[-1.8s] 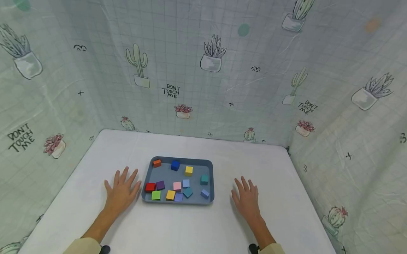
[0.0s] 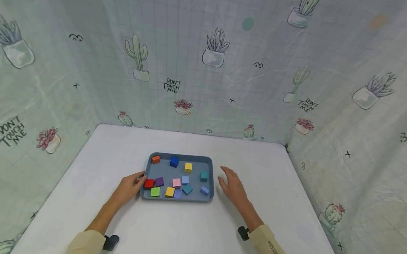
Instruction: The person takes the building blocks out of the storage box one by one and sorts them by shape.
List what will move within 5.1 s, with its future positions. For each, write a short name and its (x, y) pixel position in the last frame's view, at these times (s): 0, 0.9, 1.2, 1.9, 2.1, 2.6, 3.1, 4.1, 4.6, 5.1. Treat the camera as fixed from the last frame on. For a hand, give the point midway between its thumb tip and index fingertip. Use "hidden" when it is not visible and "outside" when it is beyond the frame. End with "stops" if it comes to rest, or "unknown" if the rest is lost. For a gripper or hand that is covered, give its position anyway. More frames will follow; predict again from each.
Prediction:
right hand: (219, 173) (215, 172) (215, 172) (213, 170) (210, 173) (206, 172) (205, 170) (204, 169) (203, 171) (202, 174)

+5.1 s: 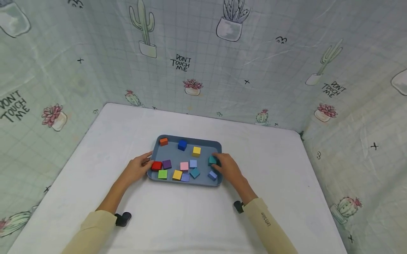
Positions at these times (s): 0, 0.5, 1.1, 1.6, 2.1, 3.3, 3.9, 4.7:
teal cube block: (212, 160) (214, 158) (219, 152) (225, 150) (228, 150) (227, 154) stops
right hand: (211, 161) (213, 158) (218, 153) (224, 150) (228, 150) (227, 154) (226, 145) (206, 162)

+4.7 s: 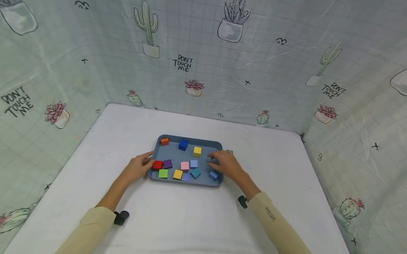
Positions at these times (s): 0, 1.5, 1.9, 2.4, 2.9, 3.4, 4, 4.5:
yellow cube block: (197, 152) (197, 152) (197, 152) (198, 153) (210, 148) (222, 144) (237, 142) (241, 145)
right hand: (207, 161) (199, 152) (197, 154) (199, 154) (211, 149) (224, 145) (239, 143) (242, 146)

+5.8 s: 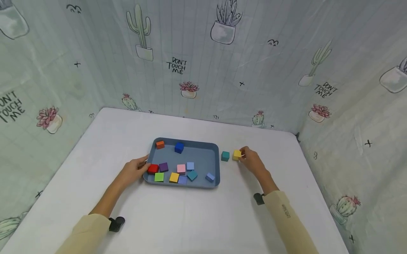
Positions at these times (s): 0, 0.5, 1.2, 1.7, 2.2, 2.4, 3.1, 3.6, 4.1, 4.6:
right hand: (239, 156) (238, 157) (237, 159) (231, 151) (216, 154) (216, 154) (212, 154) (208, 152) (193, 148) (185, 143)

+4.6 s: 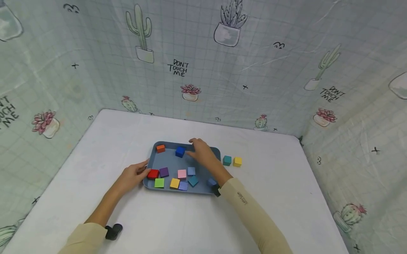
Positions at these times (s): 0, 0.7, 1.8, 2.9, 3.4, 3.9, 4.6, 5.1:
dark blue cube block: (180, 152) (180, 152) (181, 155) (182, 157) (187, 157) (190, 157) (194, 159) (197, 159)
right hand: (186, 148) (182, 148) (180, 154) (181, 156) (186, 156) (189, 156) (193, 158) (197, 159)

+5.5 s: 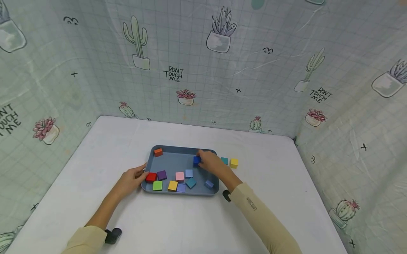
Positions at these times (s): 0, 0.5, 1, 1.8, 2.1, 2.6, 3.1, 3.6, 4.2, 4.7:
dark blue cube block: (197, 161) (201, 160) (205, 158) (213, 155) (216, 154) (220, 154) (227, 154) (233, 154) (240, 155) (244, 158)
right hand: (196, 161) (200, 160) (205, 158) (212, 156) (215, 155) (221, 155) (226, 156) (233, 156) (240, 156) (244, 159)

